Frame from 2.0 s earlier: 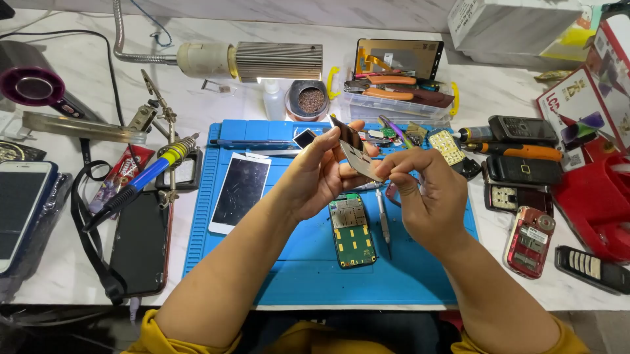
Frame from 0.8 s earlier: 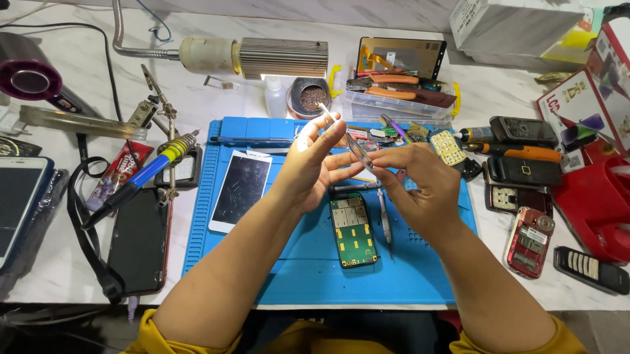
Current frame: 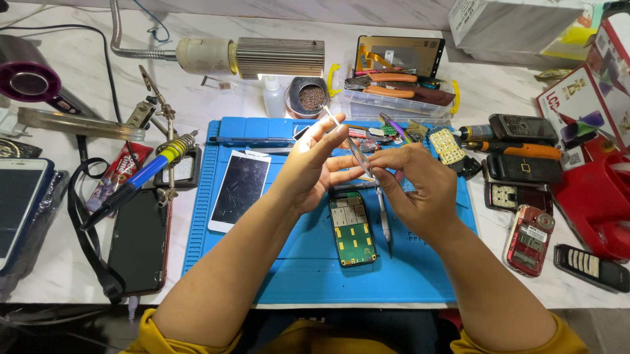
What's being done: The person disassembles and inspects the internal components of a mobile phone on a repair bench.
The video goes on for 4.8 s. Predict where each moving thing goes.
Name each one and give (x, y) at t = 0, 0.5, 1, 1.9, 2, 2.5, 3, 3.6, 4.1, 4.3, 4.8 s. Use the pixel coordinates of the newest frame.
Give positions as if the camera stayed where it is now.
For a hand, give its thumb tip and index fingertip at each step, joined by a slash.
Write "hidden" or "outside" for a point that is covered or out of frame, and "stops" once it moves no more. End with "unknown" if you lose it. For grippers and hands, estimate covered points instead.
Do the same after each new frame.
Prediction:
phone LCD with white keypad plate: (350, 143) (349, 134) (350, 136) (355, 136) (355, 136) (352, 138) (356, 138) (362, 143) (360, 149) (356, 146) (363, 153)
left hand: (345, 125)/(346, 114) (340, 132)/(350, 103) (353, 153)/(340, 100) (368, 153)/(344, 109) (370, 153)/(343, 109) (373, 155)/(339, 106) (376, 157)/(342, 109) (382, 164)/(355, 109) (346, 155)/(370, 121) (335, 141)/(366, 122) (332, 148)/(359, 138)
right hand: (373, 167)/(371, 166) (367, 171)/(364, 171) (364, 174)/(365, 166) (367, 167)/(364, 157) (370, 168)/(363, 156) (371, 163)/(366, 156) (373, 161)/(367, 158) (376, 164)/(371, 163) (359, 182)/(366, 177) (365, 173)/(374, 168) (379, 170)/(396, 153)

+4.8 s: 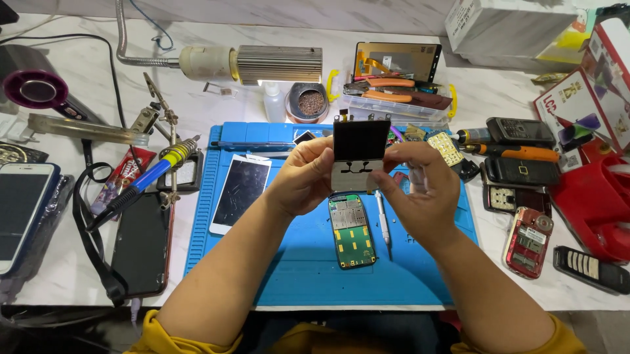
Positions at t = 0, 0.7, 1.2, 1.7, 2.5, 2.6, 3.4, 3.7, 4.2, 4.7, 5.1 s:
phone LCD with white keypad plate: (359, 155) (358, 157) (357, 163) (356, 164) (357, 186) (358, 187) (372, 180) (370, 183) (368, 183) (358, 147) (355, 145)
left hand: (329, 151)/(355, 141) (328, 154)/(355, 128) (329, 166)/(360, 119) (329, 174)/(360, 123) (327, 199)/(377, 132) (327, 202)/(380, 134) (345, 202)/(383, 138) (353, 193)/(383, 140) (354, 192)/(381, 137) (342, 161)/(358, 118) (340, 161)/(359, 118)
right hand: (375, 173)/(391, 156) (375, 176)/(395, 158) (379, 176)/(396, 155) (377, 173)/(393, 157) (396, 167)/(401, 154) (394, 168)/(402, 155) (388, 188)/(394, 148) (387, 185)/(386, 159) (389, 181)/(387, 168) (413, 167)/(415, 170) (410, 178)/(411, 183)

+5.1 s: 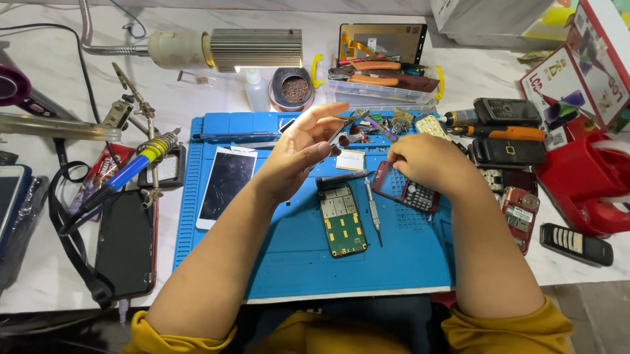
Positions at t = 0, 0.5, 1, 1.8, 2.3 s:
dark red Nokia front cover with keypad: (406, 190) (424, 192) (449, 193) (452, 200) (465, 191)
right hand: (400, 162)/(401, 168) (413, 162)/(415, 173) (454, 172)/(456, 172) (468, 170)/(449, 170) (479, 134)/(456, 152)

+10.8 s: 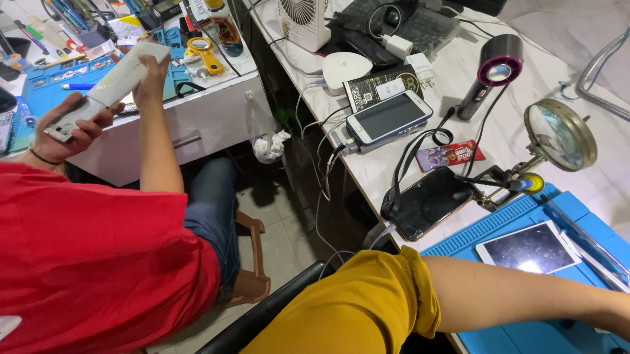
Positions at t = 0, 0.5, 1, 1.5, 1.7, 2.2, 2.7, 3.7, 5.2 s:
left hand: (143, 55)/(152, 35) (487, 149)/(515, 124) outside outside outside outside outside outside outside

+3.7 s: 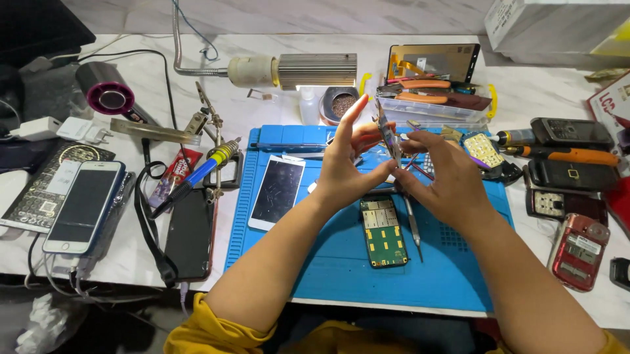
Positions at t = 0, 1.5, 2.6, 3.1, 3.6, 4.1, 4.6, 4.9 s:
phone LCD with white keypad plate: (388, 136) (406, 136) (427, 158) (427, 158) hidden hidden hidden hidden
black phone body with green circuit board: (383, 232) (383, 232) (377, 238) (387, 184) (409, 170) (402, 174) stops
left hand: (396, 166)/(361, 95) (378, 155)/(353, 98) (371, 170)/(374, 156) (368, 138)/(366, 121) (392, 155)/(386, 126) (393, 158)/(380, 136) (392, 158)/(375, 141) (388, 156)/(373, 144)
right hand: (396, 170)/(409, 137) (437, 131)/(437, 137) (355, 252)/(367, 211) (383, 204)/(390, 164) (427, 153)/(405, 137) (424, 153)/(398, 143) (416, 152)/(397, 148) (413, 156)/(398, 147)

